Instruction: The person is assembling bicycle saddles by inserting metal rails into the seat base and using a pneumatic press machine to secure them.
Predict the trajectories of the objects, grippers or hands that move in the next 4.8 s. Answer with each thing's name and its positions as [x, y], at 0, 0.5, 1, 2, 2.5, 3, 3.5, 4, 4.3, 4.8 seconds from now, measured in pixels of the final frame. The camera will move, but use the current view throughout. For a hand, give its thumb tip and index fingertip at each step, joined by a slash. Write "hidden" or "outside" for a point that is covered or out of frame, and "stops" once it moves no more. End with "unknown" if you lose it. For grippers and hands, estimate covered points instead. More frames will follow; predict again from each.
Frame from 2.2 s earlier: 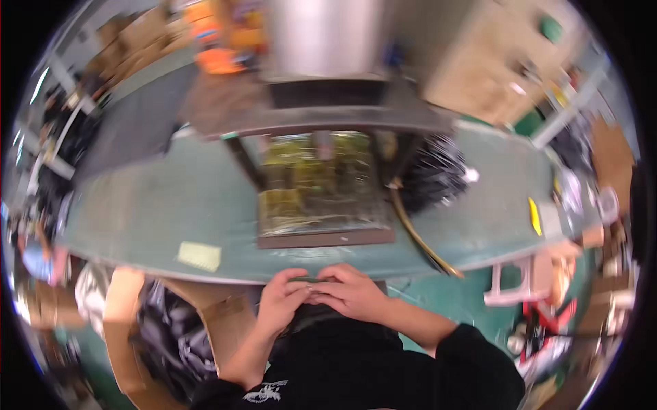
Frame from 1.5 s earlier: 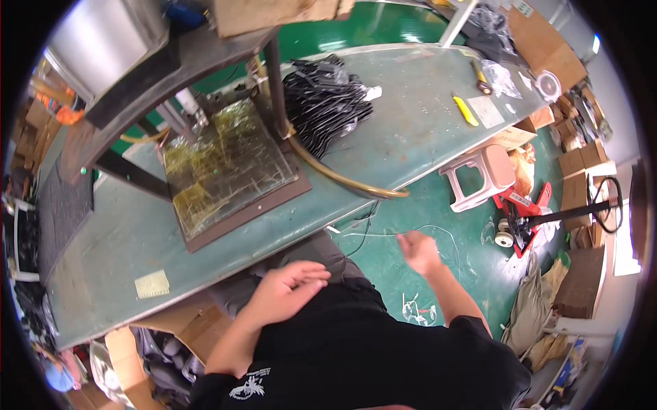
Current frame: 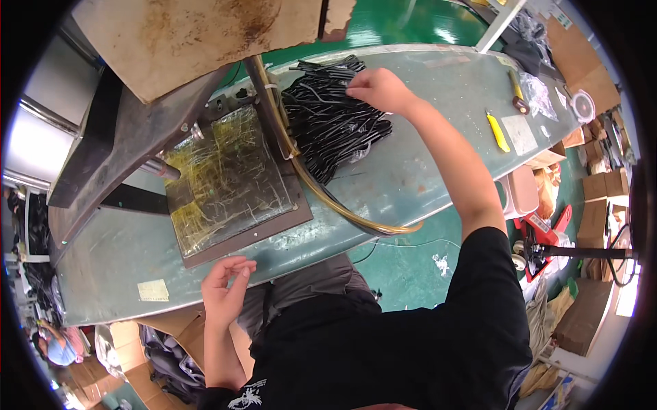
black bicycle saddle: hidden hidden [202, 365] [152, 354] [260, 300] [254, 302] [271, 304] [266, 301] [235, 257] [212, 193]
black metal saddle rail: hidden hidden hidden [309, 246] [285, 299] [280, 304] [268, 325] [266, 322] [230, 250] [207, 178]
left hand: [243, 271]/[241, 259] [197, 295]/[194, 288] [216, 396]/[210, 398] [155, 378]/[146, 357] [226, 304]/[237, 277] [219, 308]/[234, 279] [238, 323]/[255, 288] [249, 324]/[250, 293] [212, 270]/[217, 250] [210, 207]/[207, 216]
right hand: [349, 93]/[353, 92] [380, 115]/[353, 91] [368, 116]/[329, 103] [312, 235]/[304, 219] [287, 285]/[276, 279] [284, 291]/[273, 285] [278, 320]/[268, 312] [269, 329]/[270, 322] [233, 256]/[231, 205] [228, 203]/[221, 172]

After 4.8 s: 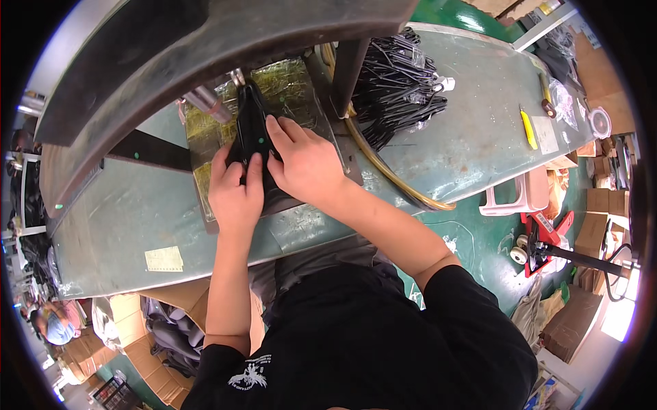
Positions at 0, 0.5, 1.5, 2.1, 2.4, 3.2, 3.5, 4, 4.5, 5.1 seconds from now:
black bicycle saddle: [257, 143] [248, 132] [450, 151] hidden hidden hidden hidden hidden hidden hidden
black bicycle saddle: hidden hidden hidden hidden hidden [142, 339] [196, 238] [246, 231] [287, 277] [299, 289]
black metal saddle rail: [254, 125] [243, 112] hidden hidden hidden hidden hidden hidden hidden hidden
black metal saddle rail: hidden hidden hidden hidden hidden [439, 123] [347, 152] [336, 199] [320, 283] [315, 316]
left hand: [253, 159]/[246, 169] [238, 139]/[234, 149] [236, 245]/[256, 212] [153, 323]/[151, 330] [202, 319]/[187, 324] [169, 350]/[176, 348] [223, 248]/[240, 233] [214, 235]/[195, 209] [259, 294]/[263, 264] [267, 309]/[277, 276]
right hand: [275, 156]/[273, 119] [263, 135]/[260, 103] [385, 158]/[391, 135] [435, 100]/[422, 76] [444, 110]/[429, 91] [446, 158]/[449, 126] [366, 185]/[357, 138] [352, 214]/[345, 173] [325, 269]/[314, 260] [325, 307]/[315, 300]

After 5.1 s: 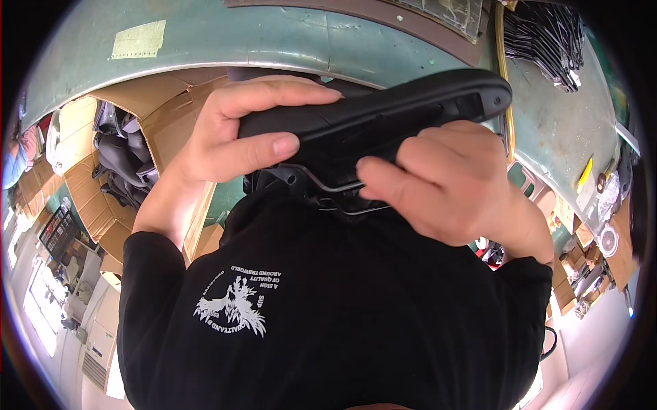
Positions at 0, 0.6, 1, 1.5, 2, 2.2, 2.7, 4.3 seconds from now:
black bicycle saddle: [359, 133] [356, 132] outside outside outside [430, 11] hidden hidden
black metal saddle rail: [359, 190] [353, 162] outside hidden hidden outside hidden hidden
left hand: [285, 142]/[325, 93] [308, 115]/[348, 85] outside outside unknown
right hand: [380, 183]/[379, 166] [362, 146]/[374, 141] [395, 16]/outside unknown

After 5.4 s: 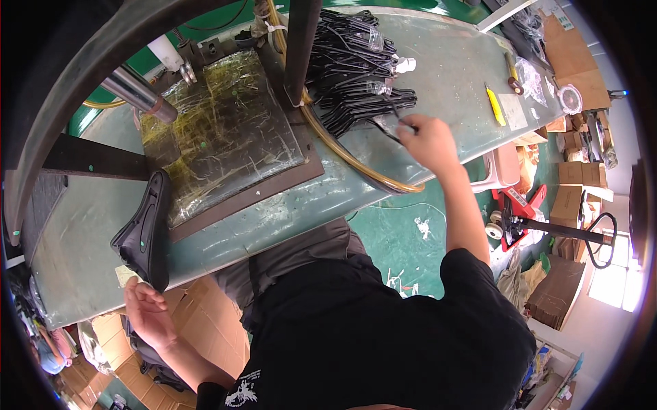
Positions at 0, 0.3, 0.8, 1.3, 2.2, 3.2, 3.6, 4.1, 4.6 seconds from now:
black bicycle saddle: [147, 234] [147, 234] [147, 234] [147, 232] [262, 264] [289, 277] [288, 278] [216, 163] [211, 138]
black metal saddle rail: [393, 125] [430, 137] [476, 155] [507, 170] [299, 282] [293, 309] [287, 310] [211, 149] [205, 123]
left hand: [127, 293]/[135, 277] [113, 273]/[111, 265] [114, 275]/[113, 269] [121, 236]/[109, 223] [223, 288]/[229, 253] [252, 309]/[260, 263] [258, 302]/[260, 263] [196, 174]/[188, 164] [200, 145]/[190, 146]
right hand: [400, 128]/[402, 125] [382, 88]/[385, 77] [394, 72]/[399, 72] [499, 176]/[502, 180] [304, 268]/[289, 262] [298, 303]/[286, 298] [291, 299]/[286, 293] [234, 170]/[230, 133] [209, 142]/[225, 102]

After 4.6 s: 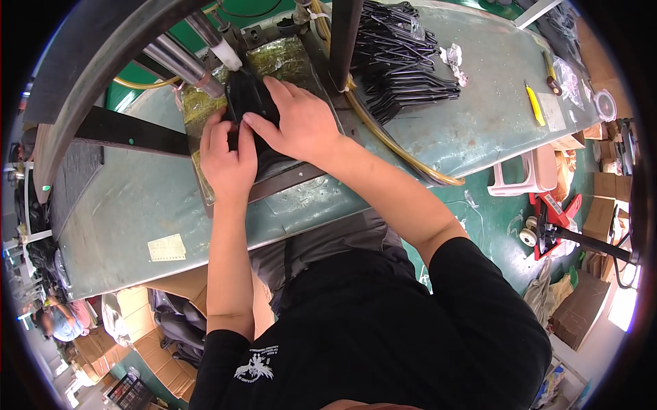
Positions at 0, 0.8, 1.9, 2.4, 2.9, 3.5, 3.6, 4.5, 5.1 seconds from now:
black bicycle saddle: [255, 115] [462, 87] hidden hidden hidden hidden hidden hidden hidden
black bicycle saddle: hidden hidden hidden [167, 327] [209, 217] [291, 249] [295, 250] [305, 257] [303, 262]
black metal saddle rail: hidden hidden hidden [461, 73] [413, 142] [318, 249] [322, 254] [318, 277] [314, 280]
left hand: [243, 121]/[233, 122] [266, 233]/[270, 196] [232, 302]/[229, 301] [188, 321]/[174, 324] [288, 208]/[270, 178] [265, 244]/[270, 228] [268, 252]/[274, 225] [271, 266]/[282, 239] [279, 264]/[286, 239]
right hand: [253, 118]/[269, 81] [411, 124]/[427, 105] [445, 93]/[423, 63] [482, 100]/[478, 69] [419, 176]/[410, 131] [327, 231]/[308, 222] [330, 236]/[312, 227] [330, 264]/[316, 259] [318, 271]/[308, 265]

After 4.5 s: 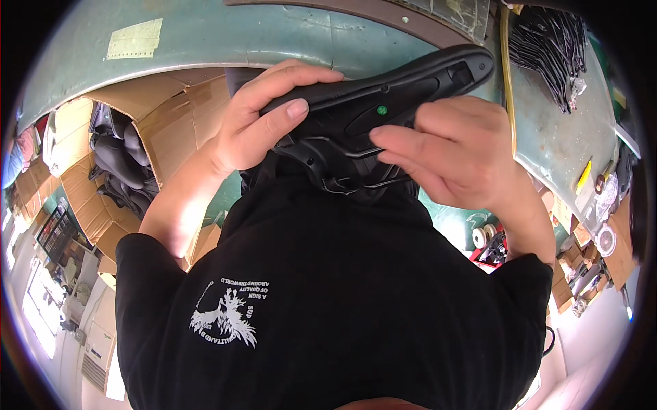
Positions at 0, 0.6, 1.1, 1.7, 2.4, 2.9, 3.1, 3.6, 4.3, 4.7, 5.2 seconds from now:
black bicycle saddle: [359, 123] [359, 130] [394, 6] outside outside hidden hidden hidden hidden hidden hidden
black metal saddle rail: [370, 164] [363, 167] [399, 2] hidden outside hidden hidden hidden hidden hidden hidden
large cardboard box of saddles: [128, 154] [128, 154] [128, 154] [128, 154] [128, 154] [128, 154] [128, 154] [142, 155] [141, 171] [144, 174] [152, 193]
left hand: [302, 108]/[333, 79] [317, 113]/[347, 82] outside outside outside [132, 85]/[133, 58] [122, 171]/[115, 150] [166, 250]/[159, 260] [174, 269]/[177, 268] [197, 273]/[199, 272] [232, 275]/[233, 284]
right hand: [393, 157]/[390, 141] [373, 156]/[372, 141] [423, 9]/outside outside [498, 30]/outside unknown

